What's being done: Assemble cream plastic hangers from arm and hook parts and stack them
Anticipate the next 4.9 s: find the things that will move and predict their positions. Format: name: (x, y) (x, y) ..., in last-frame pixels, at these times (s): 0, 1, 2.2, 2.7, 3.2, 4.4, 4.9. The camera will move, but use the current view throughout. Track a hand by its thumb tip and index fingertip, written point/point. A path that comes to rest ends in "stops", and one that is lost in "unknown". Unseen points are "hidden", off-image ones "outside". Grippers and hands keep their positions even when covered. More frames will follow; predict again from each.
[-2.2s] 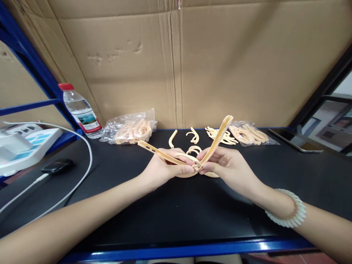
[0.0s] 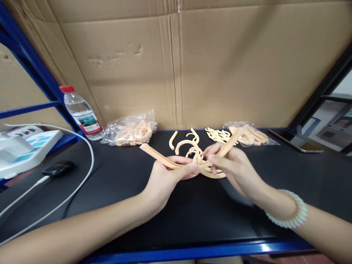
assembled cream plastic hanger: (198, 166) (204, 181) (201, 179) (202, 179) (203, 180) (202, 175) (202, 175)
left hand: (198, 165)/(194, 164) (169, 183)/(167, 182) (166, 176)/(172, 172) (175, 182)/(184, 176) (179, 180)/(185, 181) stops
right hand: (206, 156)/(209, 157) (237, 184)/(237, 177) (235, 172)/(235, 164) (209, 169)/(214, 169) (201, 157)/(206, 161) (237, 176)/(240, 173) (242, 175)/(246, 173)

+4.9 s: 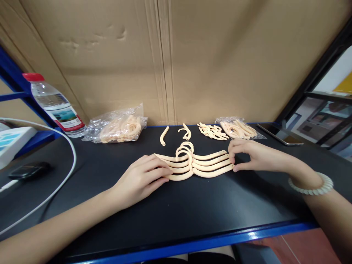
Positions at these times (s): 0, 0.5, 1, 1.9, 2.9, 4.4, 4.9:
cream plastic hanger arm: (163, 136) (163, 136) (163, 136) (164, 132) (161, 138) (159, 163) (161, 162)
cream plastic hanger hook: (184, 131) (184, 131) (184, 131) (180, 131) (191, 121) (198, 148) (201, 150)
left hand: (167, 178)/(173, 177) (167, 180)/(173, 178) (157, 161)/(162, 153) (166, 134)/(162, 130) (170, 140)/(165, 140) (183, 168)/(171, 166) (186, 169)/(175, 168)
right hand: (231, 170)/(235, 167) (234, 170)/(237, 166) (226, 151)/(233, 153) (182, 134)/(184, 130) (198, 134)/(204, 135) (188, 164)/(192, 161) (186, 166)/(195, 163)

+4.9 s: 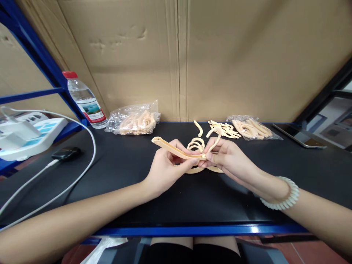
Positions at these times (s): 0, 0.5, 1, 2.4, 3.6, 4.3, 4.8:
cream plastic hanger arm: (177, 151) (173, 146) (177, 142) (165, 146) (173, 152) (168, 156) (169, 152)
cream plastic hanger hook: (217, 141) (215, 133) (205, 133) (181, 131) (188, 149) (189, 147) (193, 134)
cream plastic hanger arm: (200, 129) (200, 129) (200, 129) (216, 123) (218, 144) (220, 141) (222, 142)
left hand: (200, 159)/(189, 158) (196, 154)/(187, 153) (200, 156)/(188, 151) (196, 154)/(191, 152) (201, 167)/(200, 165) (201, 164)/(199, 161) (201, 159)/(200, 156)
right hand: (201, 156)/(208, 154) (201, 150)/(202, 152) (199, 149)/(200, 154) (210, 134)/(210, 129) (204, 164)/(202, 159) (203, 162)/(204, 156) (201, 161)/(207, 155)

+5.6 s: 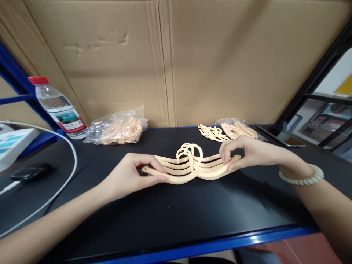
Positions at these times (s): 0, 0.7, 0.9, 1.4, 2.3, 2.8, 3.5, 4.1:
assembled cream plastic hanger: (194, 176) (194, 176) (195, 175) (191, 173) (184, 143) stops
stack of cream plastic hangers: (194, 164) (194, 164) (193, 164) (189, 162) (184, 137) stops
cream plastic hanger arm: (169, 179) (171, 189) (173, 190) (171, 186) (172, 147) stops
cream plastic hanger hook: (194, 147) (192, 160) (193, 160) (189, 158) (183, 132) stops
cream plastic hanger arm: (219, 173) (216, 185) (213, 187) (205, 184) (195, 147) (198, 145) stops
left hand: (168, 178)/(164, 176) (170, 189)/(174, 177) (179, 194)/(178, 160) (182, 183)/(173, 157) (179, 145)/(173, 133) (176, 141)/(171, 128) (187, 206)/(193, 187) (188, 206)/(198, 188)
right hand: (228, 172)/(228, 167) (226, 183)/(219, 165) (215, 193)/(204, 151) (194, 190)/(195, 156) (186, 148)/(188, 133) (187, 146)/(189, 129) (190, 192)/(198, 189) (191, 185)/(200, 190)

